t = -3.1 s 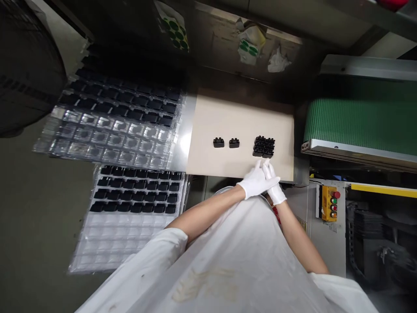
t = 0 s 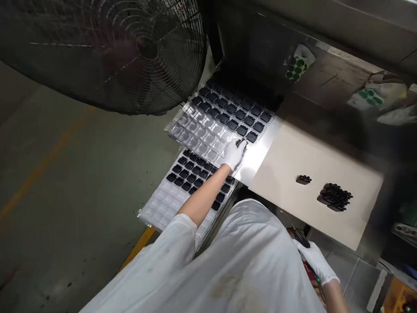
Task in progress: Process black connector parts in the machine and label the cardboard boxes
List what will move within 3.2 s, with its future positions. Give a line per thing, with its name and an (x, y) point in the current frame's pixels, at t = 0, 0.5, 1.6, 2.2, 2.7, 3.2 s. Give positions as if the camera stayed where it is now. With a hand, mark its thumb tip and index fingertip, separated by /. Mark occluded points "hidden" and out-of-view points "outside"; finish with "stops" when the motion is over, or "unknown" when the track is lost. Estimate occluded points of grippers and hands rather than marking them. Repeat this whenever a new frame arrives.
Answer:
black connector part: (304, 180) (304, 180) (256, 238) (206, 218) stops
black air blow gun: (302, 237) (295, 239) (301, 264) (271, 250) (278, 248) (328, 255)
left hand: (244, 144)/(242, 146) (240, 145)/(237, 142) (257, 243)/(258, 232) (215, 220)/(213, 215) (209, 214)/(208, 213) (222, 217)/(220, 216)
right hand: (290, 239)/(292, 247) (291, 242)/(292, 240) (298, 270)/(300, 273) (264, 260)/(267, 253) (272, 254)/(275, 249) (325, 250)/(323, 248)

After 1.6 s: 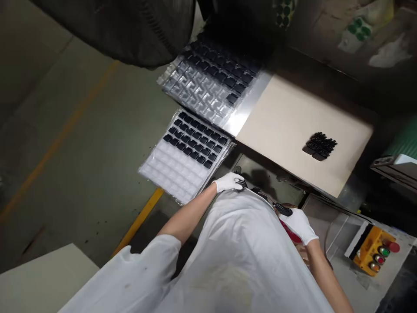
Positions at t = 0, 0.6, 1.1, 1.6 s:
black connector part: (241, 183) (198, 171) stops
black air blow gun: (283, 210) (254, 193) (262, 195) (311, 206)
left hand: (242, 188)/(245, 182) (206, 173)/(204, 171) (202, 172)/(202, 172) (213, 173)/(212, 174)
right hand: (280, 214)/(281, 218) (246, 199)/(251, 198) (255, 198)/(260, 198) (309, 200)/(308, 202)

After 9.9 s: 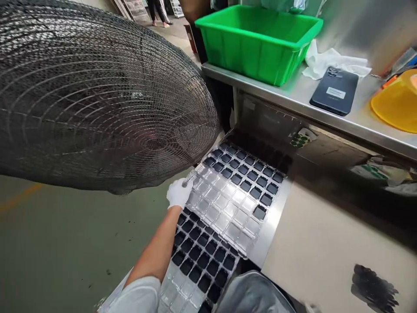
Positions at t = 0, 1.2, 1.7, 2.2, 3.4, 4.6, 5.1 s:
left hand: (191, 182)/(187, 182) (182, 184)/(180, 183) (201, 267)/(203, 261) outside unknown

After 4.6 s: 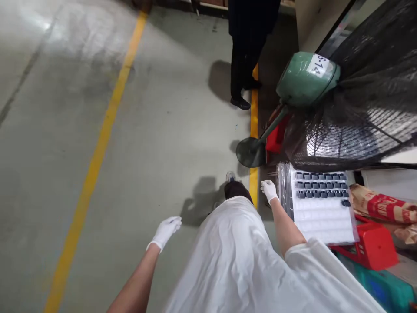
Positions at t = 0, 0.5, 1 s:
large pedestal fan: (355, 100) (355, 100) (312, 112)
left hand: (181, 220)/(180, 220) (198, 171)/(196, 176) (165, 131)/(163, 137)

